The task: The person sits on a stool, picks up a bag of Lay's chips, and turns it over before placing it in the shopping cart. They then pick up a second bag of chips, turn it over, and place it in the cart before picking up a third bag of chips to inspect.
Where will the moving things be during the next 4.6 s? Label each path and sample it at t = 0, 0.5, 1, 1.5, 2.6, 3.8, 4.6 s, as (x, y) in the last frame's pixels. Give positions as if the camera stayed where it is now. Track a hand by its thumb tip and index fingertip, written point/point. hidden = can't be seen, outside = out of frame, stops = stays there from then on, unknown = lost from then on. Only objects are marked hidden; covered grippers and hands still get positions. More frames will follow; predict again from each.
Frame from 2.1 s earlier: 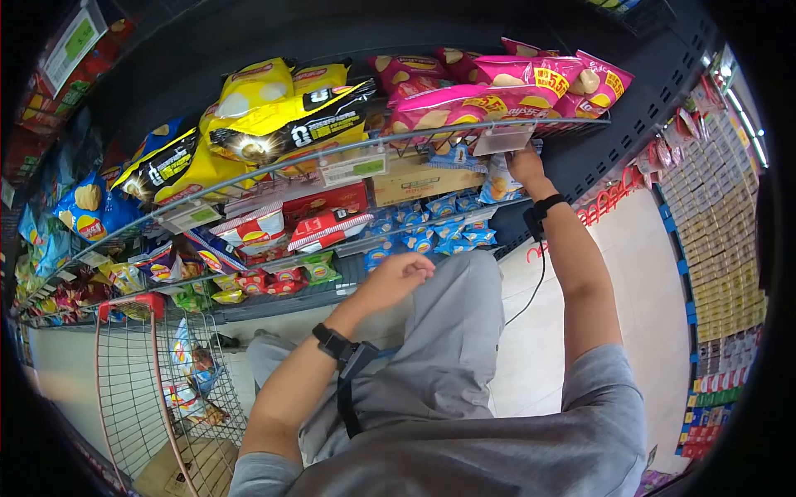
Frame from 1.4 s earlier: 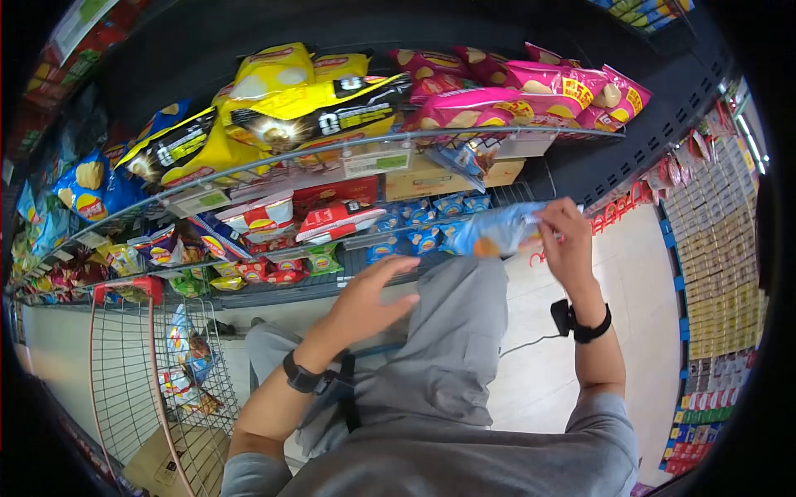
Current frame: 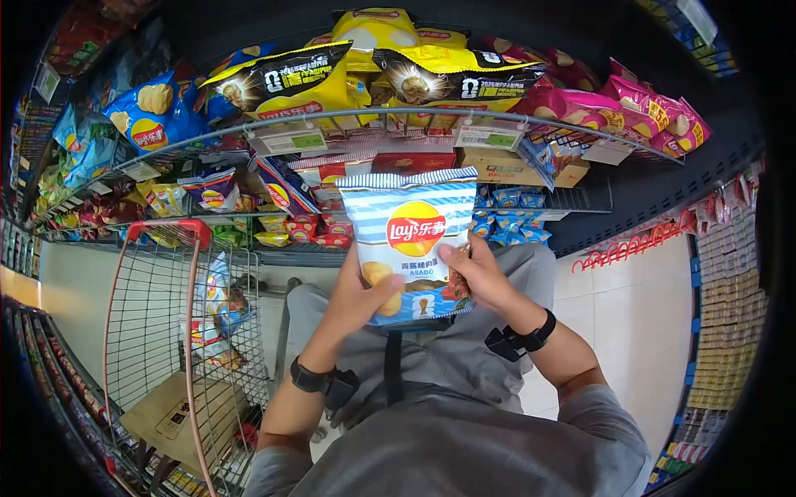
light blue striped Lay's chip bag: (412, 248) (411, 251) (417, 250) (371, 230) (401, 270) (386, 255) (386, 255)
left hand: (401, 278)/(384, 237) (402, 292)/(380, 246) (400, 286)/(374, 240) (397, 285)/(359, 241) (389, 286)/(368, 244) (364, 259)/(356, 242) (364, 262)/(353, 242)
right hand: (441, 248)/(436, 236) (435, 260)/(427, 246) (442, 250)/(431, 236) (408, 319)/(402, 254) (435, 259)/(429, 233) (414, 273)/(406, 253) (420, 264)/(407, 246)

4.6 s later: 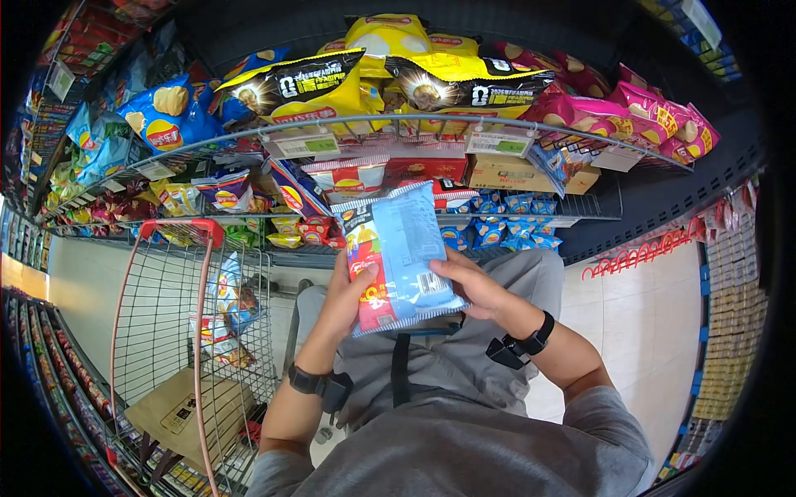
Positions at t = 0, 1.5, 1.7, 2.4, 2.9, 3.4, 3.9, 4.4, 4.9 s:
light blue striped Lay's chip bag: (397, 258) (206, 308) stops
red and white Lay's chip bag: (451, 194) (451, 194) (451, 194) (434, 202) (435, 299) (415, 250) (402, 268) (422, 256) (405, 243)
left hand: (374, 265)/(364, 245) (166, 320)/(154, 299) (228, 280)/(222, 249) (403, 198)/(403, 192) (373, 247)/(367, 238) (378, 277)/(345, 223) (373, 277)/(366, 253) (393, 278)/(382, 245) (393, 298)/(369, 248)
right hand: (430, 268)/(417, 250) (189, 325)/(186, 317) (273, 307)/(266, 300) (466, 212)/(467, 191) (469, 321)/(452, 221) (423, 264)/(423, 239) (424, 273)/(411, 265) (445, 266)/(430, 255) (415, 287)/(414, 238)

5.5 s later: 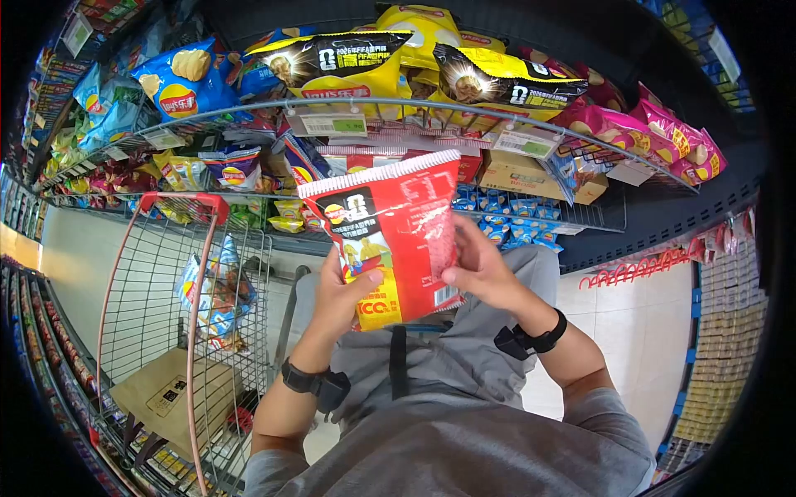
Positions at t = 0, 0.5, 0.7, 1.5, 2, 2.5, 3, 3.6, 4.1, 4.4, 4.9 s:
red and white Lay's chip bag: (392, 242) (410, 232) (406, 235) (404, 246) (401, 241) (400, 250) (397, 239) (172, 266) (142, 305) (199, 364) (199, 364)
left hand: (380, 271)/(364, 234) (405, 280)/(380, 226) (398, 268)/(380, 230) (387, 259)/(384, 242) (389, 264)/(381, 237) (379, 252)/(370, 226) (363, 251)/(343, 228) (155, 289)/(159, 276) (124, 322)/(121, 326) (162, 306)/(136, 290) (375, 242)/(377, 219)
right hand: (440, 275)/(441, 214) (441, 257)/(442, 217) (441, 261)/(437, 222) (429, 266)/(424, 235) (430, 268)/(425, 234) (426, 276)/(416, 251) (420, 269)/(418, 234) (189, 268)/(176, 221) (151, 321)/(138, 294) (215, 297)/(208, 287) (400, 152)/(415, 123)

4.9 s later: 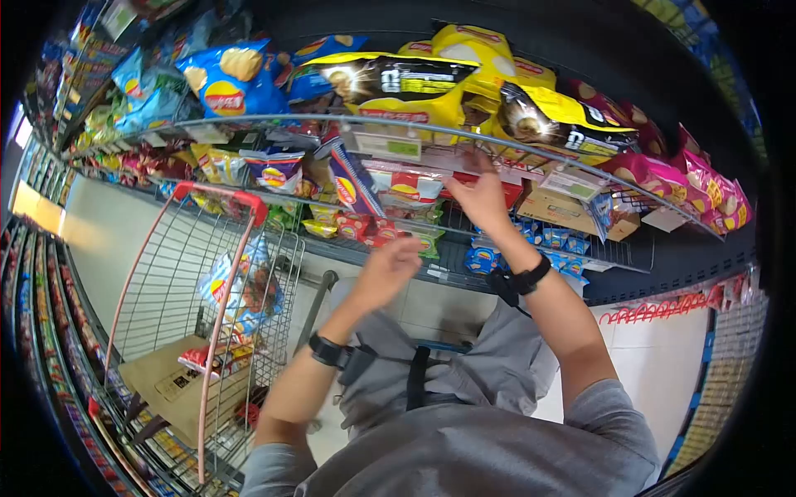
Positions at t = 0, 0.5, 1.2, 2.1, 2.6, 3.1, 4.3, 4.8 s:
red and white Lay's chip bag: (405, 185) (437, 197) (452, 292) (449, 271) (445, 271) (454, 263) (441, 293) (442, 293)
left hand: (414, 264)/(418, 241) (400, 251)/(386, 214) (432, 259)/(432, 246) (429, 291)/(425, 270) (424, 287)/(421, 266) (423, 298)/(396, 256) (426, 322)/(415, 279) (427, 321)/(420, 282)
right hand: (447, 177)/(465, 149) (482, 215)/(481, 209) (482, 320)/(483, 275) (474, 280)/(461, 272) (474, 285)/(461, 273) (472, 288)/(470, 263) (466, 311)/(468, 274) (470, 308)/(469, 274)

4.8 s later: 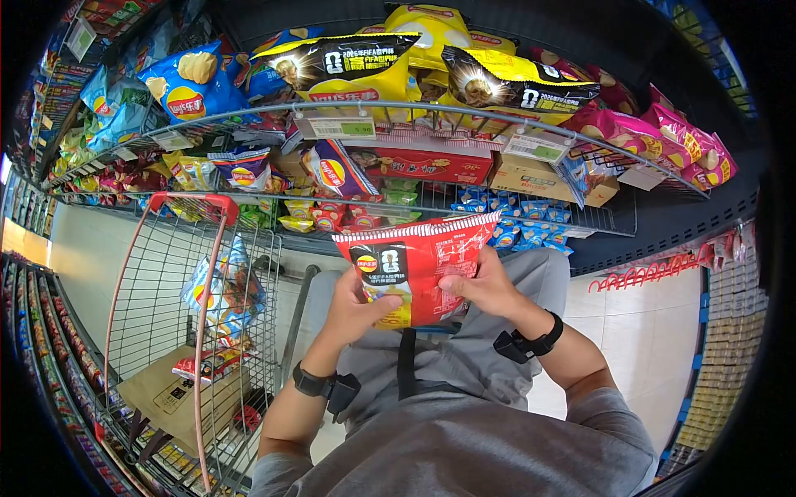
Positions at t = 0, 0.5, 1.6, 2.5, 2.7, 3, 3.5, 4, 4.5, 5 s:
red and white Lay's chip bag: (414, 271) (414, 268) (413, 253) (411, 250) (413, 231) (390, 221) (198, 242) (164, 325) (209, 368) (209, 368)
left hand: (400, 300)/(389, 261) (398, 294)/(389, 263) (391, 270)/(377, 245) (388, 270)/(378, 241) (387, 269)/(364, 233) (384, 279)/(363, 235) (188, 297)/(172, 280) (153, 359)/(141, 355) (167, 355)/(144, 338) unknown
right hand: (442, 283)/(438, 248) (441, 286)/(439, 245) (439, 258)/(426, 252) (437, 260)/(428, 248) (430, 264)/(433, 231) (398, 287)/(414, 217) (223, 273)/(206, 213) (169, 324)/(158, 307) (316, 195)/(317, 178) (366, 181)/(369, 178)

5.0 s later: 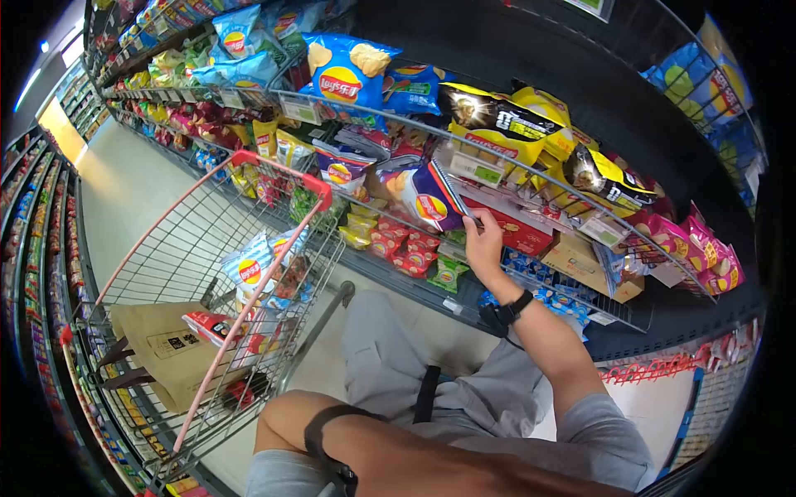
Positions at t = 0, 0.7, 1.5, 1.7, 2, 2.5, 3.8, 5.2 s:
purple Lay's chip bag: (427, 196) (521, 298) (490, 303) (463, 311) (455, 317) (458, 293) (477, 299) (466, 281)
right hand: (467, 219)/(468, 217) (568, 316)/(569, 313) (542, 317)/(543, 310) (511, 316)/(509, 309) (510, 303)/(505, 295) (501, 304)/(490, 284) (504, 306)/(493, 298) (494, 305)/(491, 283)

